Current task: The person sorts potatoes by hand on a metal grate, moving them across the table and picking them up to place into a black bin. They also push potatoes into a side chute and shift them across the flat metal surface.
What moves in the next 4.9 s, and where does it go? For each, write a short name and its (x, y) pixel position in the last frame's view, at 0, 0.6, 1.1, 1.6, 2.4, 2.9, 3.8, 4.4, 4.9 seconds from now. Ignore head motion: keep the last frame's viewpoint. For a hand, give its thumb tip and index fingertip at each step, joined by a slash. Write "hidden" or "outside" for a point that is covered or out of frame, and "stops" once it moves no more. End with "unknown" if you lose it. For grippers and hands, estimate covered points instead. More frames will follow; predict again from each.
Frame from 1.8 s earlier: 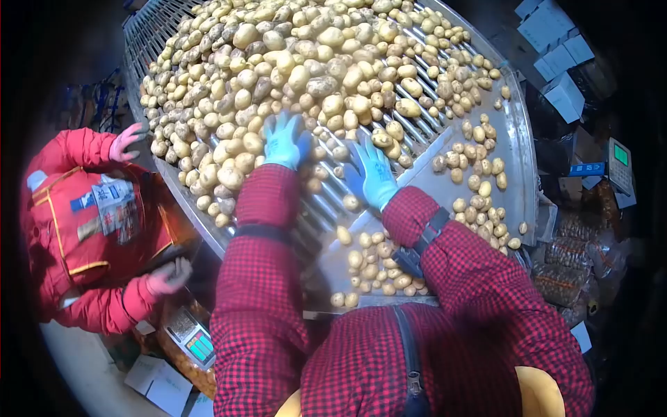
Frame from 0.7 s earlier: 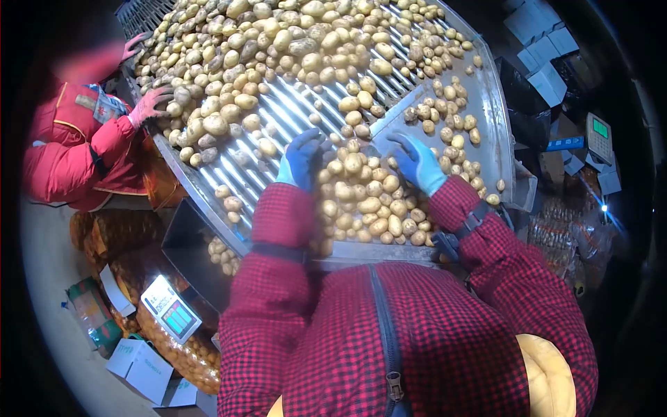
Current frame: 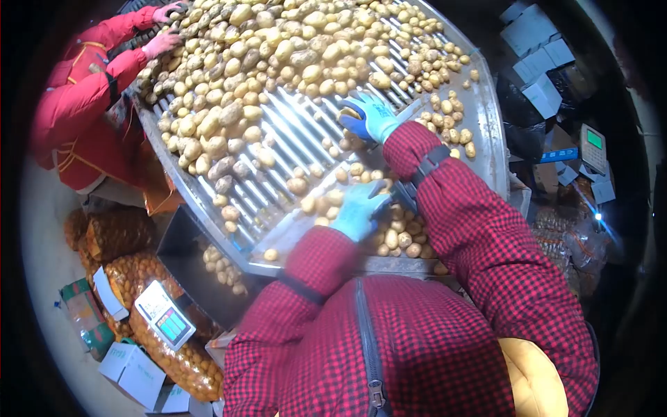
pile of small potatoes: (388, 221) (348, 240) (386, 220) (410, 207) (422, 197) (443, 189) (447, 197) (443, 187) (455, 175)
left hand: (376, 218)/(393, 196) (192, 284)/(196, 287) (328, 272)/(313, 242) (320, 259)/(309, 241) (384, 224)/(374, 195) (450, 243)/(432, 211) (311, 252)/(306, 220) (386, 167)/(392, 177) (426, 144)/(408, 119)
right hand: (341, 120)/(342, 101) (303, 199)/(288, 180) (425, 207)/(423, 197) (400, 267)/(390, 254) (457, 249)/(456, 234) (463, 206)/(464, 193) (494, 213)/(487, 203) (481, 150)/(477, 129) (463, 109)/(455, 94)

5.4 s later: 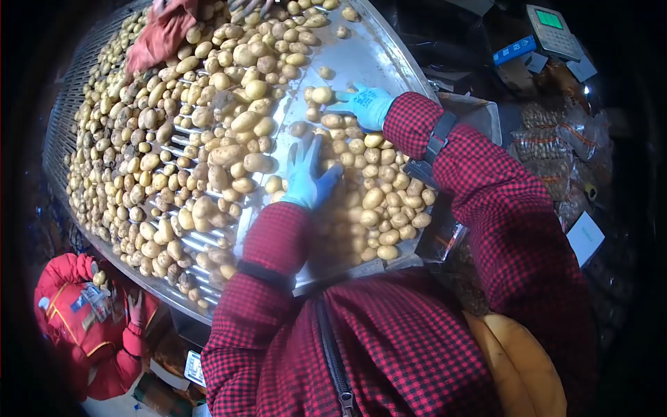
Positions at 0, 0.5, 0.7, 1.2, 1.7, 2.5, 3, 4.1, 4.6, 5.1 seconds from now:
pile of small potatoes: (370, 188) (379, 194) (379, 192) (381, 173) (388, 191) (367, 196) (364, 190) (356, 185) stops
handful of yellow potatoes: hidden hidden hidden hidden hidden hidden (307, 282) (318, 278) (302, 307) (283, 366)
left hand: (337, 167)/(318, 134) (333, 206)/(322, 174) (328, 203)/(323, 172) (348, 211)/(344, 189) (324, 207)/(323, 179) (308, 263)/(309, 244) (284, 263)/(319, 263) (330, 279)/(326, 254) (284, 299)/(318, 276) (255, 341)/(277, 337)
right hand: (356, 117)/(329, 112) (400, 127)/(372, 109) (419, 177)/(405, 172) (372, 208)/(361, 194) (454, 191)/(456, 186) (443, 204)/(442, 190) (408, 214)/(395, 191) (413, 172)/(409, 159) (401, 137)/(398, 122) (418, 248)/(410, 232)

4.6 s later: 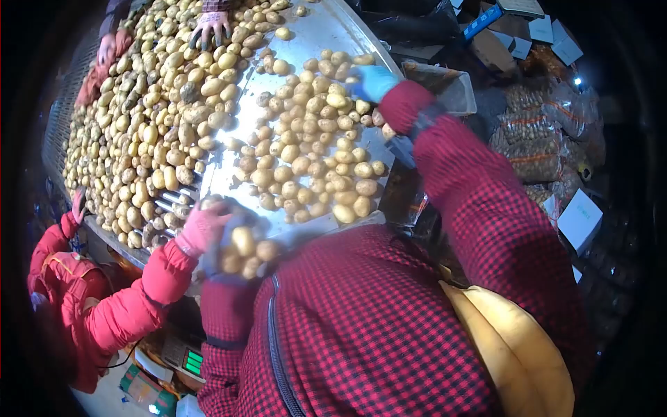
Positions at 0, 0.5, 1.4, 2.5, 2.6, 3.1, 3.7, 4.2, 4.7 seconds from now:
pile of small potatoes: (311, 146) (311, 146) (311, 146) (311, 146) (311, 146) (307, 138) (316, 143) (322, 138) (331, 129)
handful of yellow potatoes: (247, 253) (222, 318) (194, 305) hidden hidden hidden hidden hidden hidden
left hand: (219, 229)/(258, 212) (195, 283)/(212, 275) (178, 343)/(183, 329) (180, 319)/(182, 311) (176, 308)/(176, 299) (246, 198)/(232, 187) (302, 203)/(291, 169) (275, 160)/(248, 133) (278, 143)/(261, 115)
right hand: (350, 87)/(349, 77) (376, 199)/(366, 181) (304, 162)/(297, 162) (394, 186)/(376, 174) (414, 156)/(399, 145) (311, 77)/(305, 65) (371, 168)/(354, 155) (334, 104)/(314, 86) (351, 56)/(349, 60)

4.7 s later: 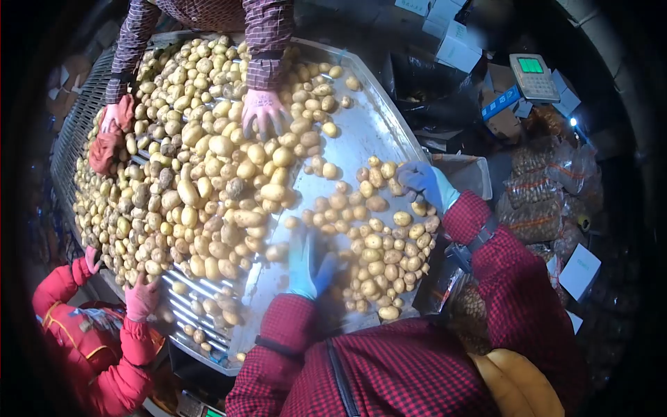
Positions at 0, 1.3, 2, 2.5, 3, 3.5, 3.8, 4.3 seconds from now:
pile of small potatoes: (377, 240) (371, 219) (371, 219) (371, 219) (359, 196) (377, 225) (377, 245) (379, 249)
left hand: (336, 259)/(317, 228) (345, 162)/(328, 136) (296, 98)/(275, 95) (297, 104)/(298, 101) (294, 106)/(294, 101) (339, 144)/(336, 131) (353, 209)/(347, 188) (359, 290)/(356, 265)
right hand: (403, 175)/(398, 174) (340, 106)/(335, 102) (289, 89)/(291, 76) (304, 72)/(304, 64) (332, 88)/(328, 85) (351, 144)/(345, 133) (384, 199)/(386, 173) (400, 261)/(389, 245)

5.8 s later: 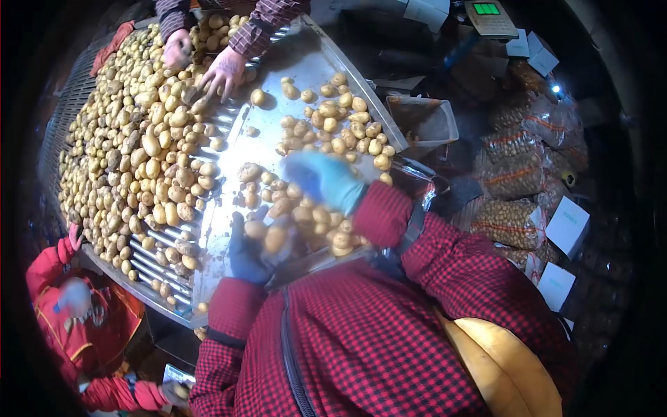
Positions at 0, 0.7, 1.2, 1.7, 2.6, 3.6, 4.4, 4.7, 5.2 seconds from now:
pile of small potatoes: (318, 167) (318, 167) (311, 175) (313, 179) (305, 171) stops
handful of brownish potatoes: (265, 235) (247, 258) (219, 292) (219, 300) (220, 299) (257, 272) (238, 300) (220, 304) (196, 297)
blemished potato: hidden hidden hidden hidden hidden hidden hidden (262, 211) (215, 273)
round brown potato: hidden hidden hidden hidden hidden hidden hidden (249, 194) (201, 260)
left hand: (235, 215)/(268, 205) (222, 239)/(245, 240) (195, 276)/(217, 271) (195, 288)/(211, 286) (197, 286)/(212, 285) (238, 244)/(261, 246) (211, 281)/(234, 274) (192, 296)/(218, 276) (178, 298)/(199, 272)
right hand: (299, 165)/(292, 161) (358, 121)/(358, 106) (330, 152)/(327, 137) (344, 153)/(335, 140) (344, 126)/(338, 124) (339, 129)/(336, 119) (264, 194)/(260, 182) (256, 165)/(231, 182) (202, 270)/(197, 256)

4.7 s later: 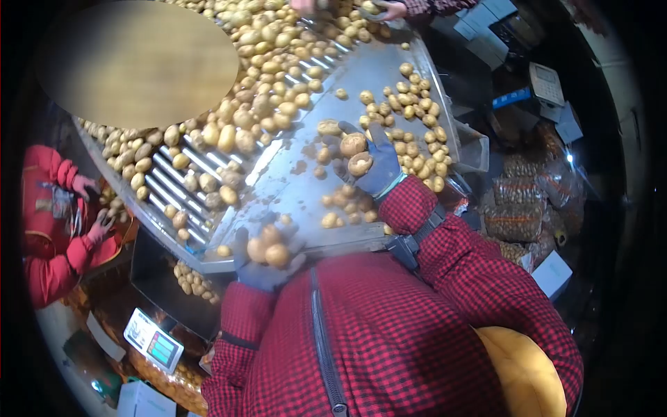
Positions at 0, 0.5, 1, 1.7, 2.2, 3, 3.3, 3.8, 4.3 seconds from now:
pile of small potatoes: (401, 141) (401, 141) (401, 141) (401, 141) (401, 141) (401, 141) (401, 141) (401, 141) (391, 156)
handful of brownish potatoes: (268, 247) (248, 231) (204, 248) (231, 247) (174, 304) (193, 278) hidden hidden hidden
blemished potato: (360, 164) (287, 209) (210, 225) (226, 203) (270, 181) (334, 161) (368, 153) (486, 141) hidden
round brown potato: (353, 144) (275, 190) (199, 234) (240, 228) hidden hidden hidden hidden hidden
left hand: (234, 230)/(273, 216) (226, 226)/(256, 205) (210, 242)/(201, 220) (197, 233)/(220, 210) (158, 314)/(165, 301) (290, 193)/(308, 197) (313, 212)/(311, 204) (331, 211)/(335, 197) (343, 185)/(345, 176)
right hand: (371, 122)/(340, 125) (276, 200)/(266, 185) (214, 219)/(211, 206) (232, 189)/(222, 205) (281, 171)/(263, 172) (344, 159)/(329, 144) (370, 155)/(363, 136) (481, 151)/(477, 143) (379, 165)/(375, 141)

